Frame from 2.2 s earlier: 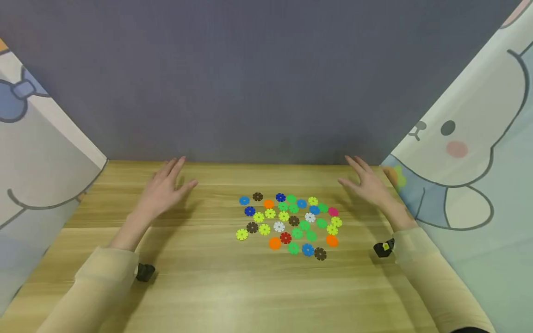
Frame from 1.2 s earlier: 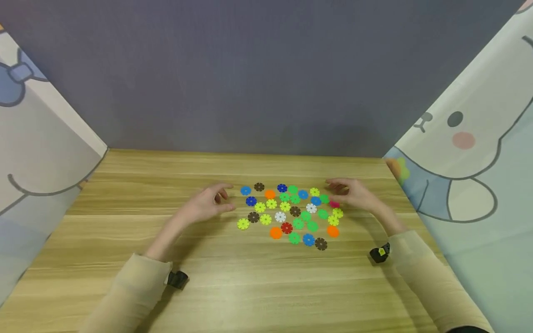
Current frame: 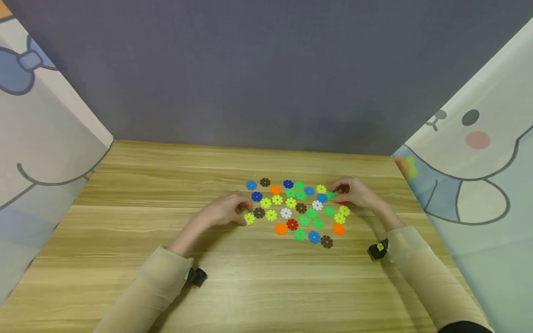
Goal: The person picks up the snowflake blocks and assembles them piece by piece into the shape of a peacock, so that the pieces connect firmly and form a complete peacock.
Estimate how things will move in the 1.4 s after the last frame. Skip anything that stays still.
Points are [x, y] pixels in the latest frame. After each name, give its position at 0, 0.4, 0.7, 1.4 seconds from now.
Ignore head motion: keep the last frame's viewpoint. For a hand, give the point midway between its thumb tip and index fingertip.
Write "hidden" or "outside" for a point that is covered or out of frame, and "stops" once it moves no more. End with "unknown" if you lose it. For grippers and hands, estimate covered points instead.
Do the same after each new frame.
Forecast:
yellow snowflake block: [250, 218] [249, 219] [249, 213] [259, 192]
green snowflake block: [331, 196] [332, 194] [334, 191] [308, 181]
left hand: [247, 222] [245, 224] [246, 221] [259, 193]
right hand: [333, 198] [334, 197] [336, 191] [310, 183]

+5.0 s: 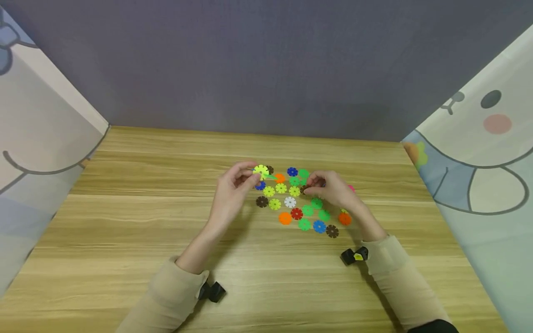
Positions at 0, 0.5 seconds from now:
brown snowflake block: [306, 190] [290, 180]
right hand: [307, 192] [293, 179]

